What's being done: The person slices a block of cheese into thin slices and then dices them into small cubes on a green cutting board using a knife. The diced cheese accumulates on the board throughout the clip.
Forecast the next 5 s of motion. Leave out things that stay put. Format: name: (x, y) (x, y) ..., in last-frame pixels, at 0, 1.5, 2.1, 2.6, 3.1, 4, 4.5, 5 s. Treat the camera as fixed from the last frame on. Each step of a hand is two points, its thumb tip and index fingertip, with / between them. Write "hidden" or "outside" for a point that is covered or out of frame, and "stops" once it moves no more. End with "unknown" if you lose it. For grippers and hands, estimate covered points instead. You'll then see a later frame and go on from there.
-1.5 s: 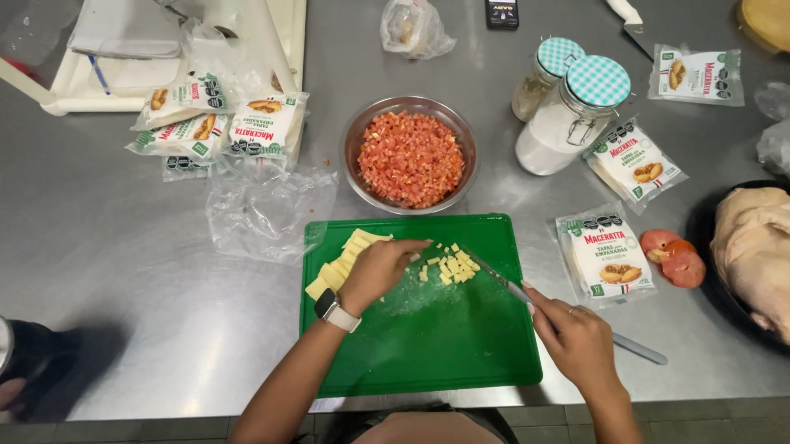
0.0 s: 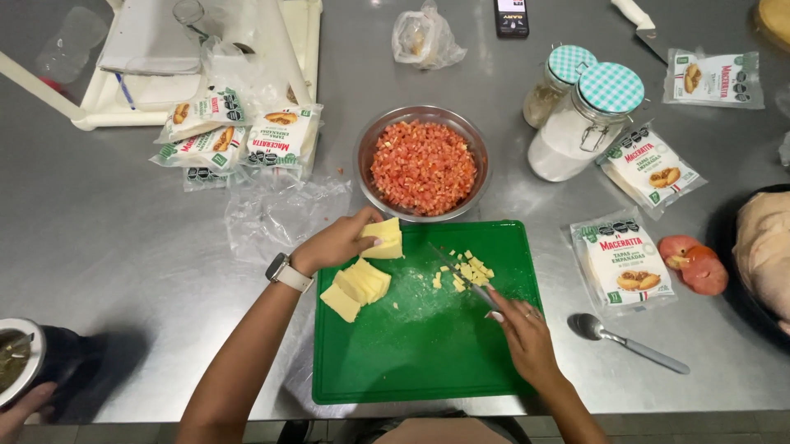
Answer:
small knife with gray handle: (473, 286) (501, 276) (507, 279) (507, 279) (507, 279) (507, 284) (461, 330) (452, 334)
small stack of yellow cheese slices: (383, 238) (435, 290) (440, 304) (443, 314) (442, 318) (435, 313) stops
left hand: (379, 240)/(378, 230) (439, 289)/(439, 266) (434, 297)/(446, 285) (435, 305)/(452, 297) (443, 318)/(444, 283) (417, 322)/(442, 295) (419, 342)/(449, 295) (428, 332)/(445, 306)
right hand: (500, 319)/(495, 289) (498, 303)/(496, 281) (452, 327)/(452, 314) (453, 314)/(452, 304) (449, 318)/(454, 287) (521, 309)/(520, 280) (481, 358)/(464, 325) (476, 354)/(456, 332)

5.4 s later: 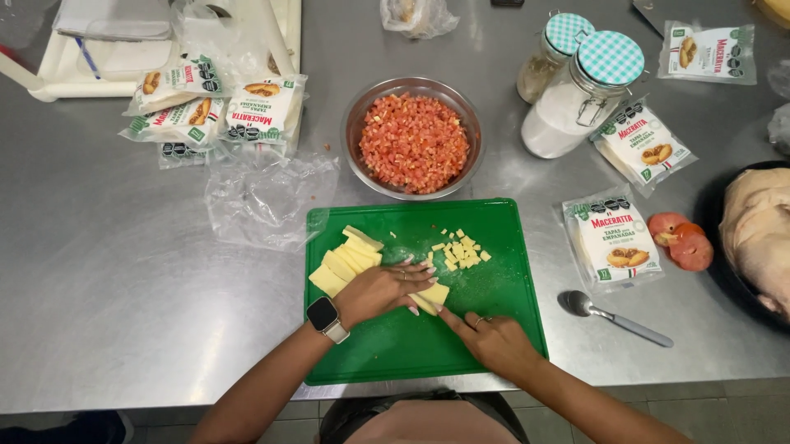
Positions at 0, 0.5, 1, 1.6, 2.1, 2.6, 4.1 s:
left hand: (417, 310)/(435, 279) (440, 316)/(448, 273) (443, 316)/(449, 273) (438, 304)/(449, 270) (431, 332)/(425, 283) (432, 344)/(426, 287) (426, 331)/(422, 263)
right hand: (479, 325)/(441, 310) (461, 328)/(438, 309) (468, 327)/(441, 308) (489, 333)/(442, 316) (484, 327)/(440, 314) (482, 326)/(441, 311) (458, 318)/(439, 301)

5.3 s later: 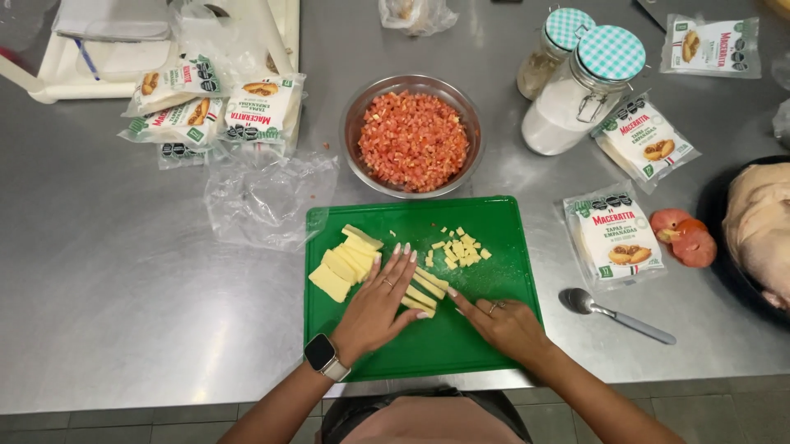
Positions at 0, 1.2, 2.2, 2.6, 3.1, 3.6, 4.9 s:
small knife with gray handle: (452, 294) (448, 291) (500, 290) (462, 284) (478, 286) (462, 290) (448, 294)
left hand: (429, 313)/(418, 258) (436, 322)/(438, 272) (430, 310)/(423, 277) (443, 312)/(412, 272) (376, 310)/(419, 280) (441, 297)/(430, 260) (435, 304)/(415, 260)
right hand: (468, 310)/(452, 296) (466, 307)/(447, 292) (506, 308)/(509, 295) (473, 298)/(459, 276) (488, 309)/(484, 284) (469, 314)/(464, 291) (475, 311)/(450, 294)

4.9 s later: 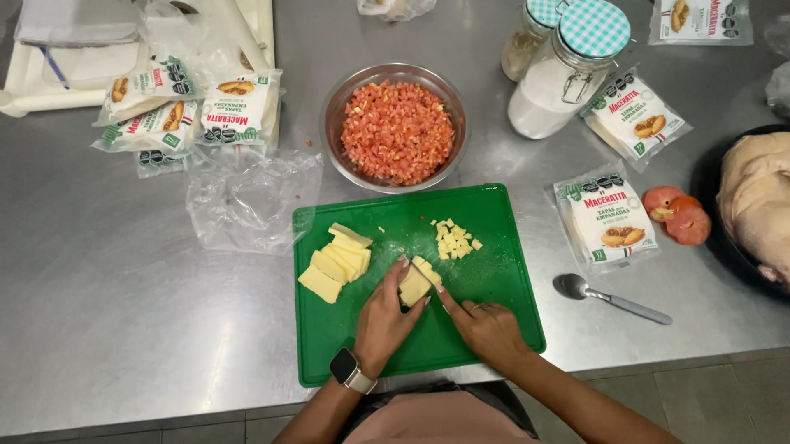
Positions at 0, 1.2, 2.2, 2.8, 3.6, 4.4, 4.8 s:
small knife with gray handle: (439, 290) (449, 292) (455, 272) (455, 269) (486, 268) (436, 296) (434, 295)
left hand: (426, 301)/(403, 259) (438, 297)/(428, 249) (443, 295)/(451, 252) (451, 295)/(451, 260) (432, 287)/(421, 229) (395, 301)/(413, 282) (424, 317)/(418, 272)
right hand: (468, 305)/(440, 290) (456, 307)/(457, 271) (471, 289)/(456, 276) (482, 284)/(459, 270) (501, 289)/(496, 273) (452, 315)/(437, 296) (474, 309)/(436, 298)

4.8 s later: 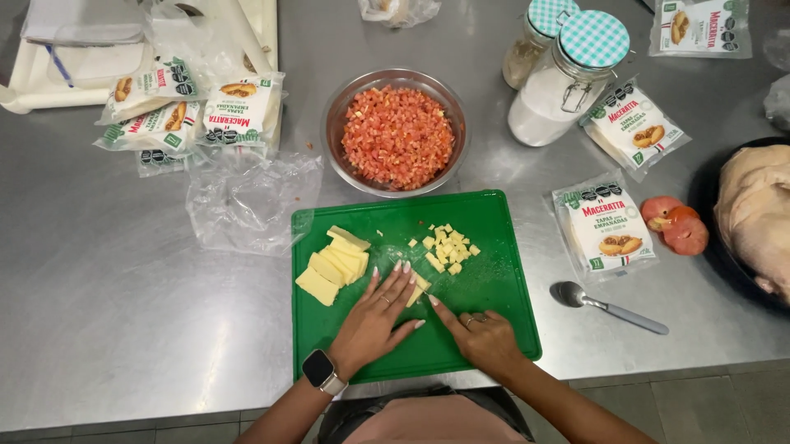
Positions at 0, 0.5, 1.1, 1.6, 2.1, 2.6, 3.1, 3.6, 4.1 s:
small knife with gray handle: (432, 300) (444, 280) (462, 283) (430, 302) (423, 292) (434, 279) (430, 279) (426, 301) (425, 302)
left hand: (422, 321)/(416, 276) (443, 312)/(437, 259) (420, 285)/(408, 239) (419, 312)/(402, 289) (410, 302)/(406, 289) (442, 303)/(424, 262) (420, 287)/(427, 255) (408, 317)/(399, 295) (407, 308)/(402, 295)
right hand: (471, 314)/(434, 303) (474, 295)/(448, 282) (483, 302)/(465, 288) (451, 320)/(432, 301) (471, 307)/(430, 296) (459, 298)/(438, 283) (454, 293)/(437, 284) (448, 322)/(431, 306) (445, 319)/(429, 302)

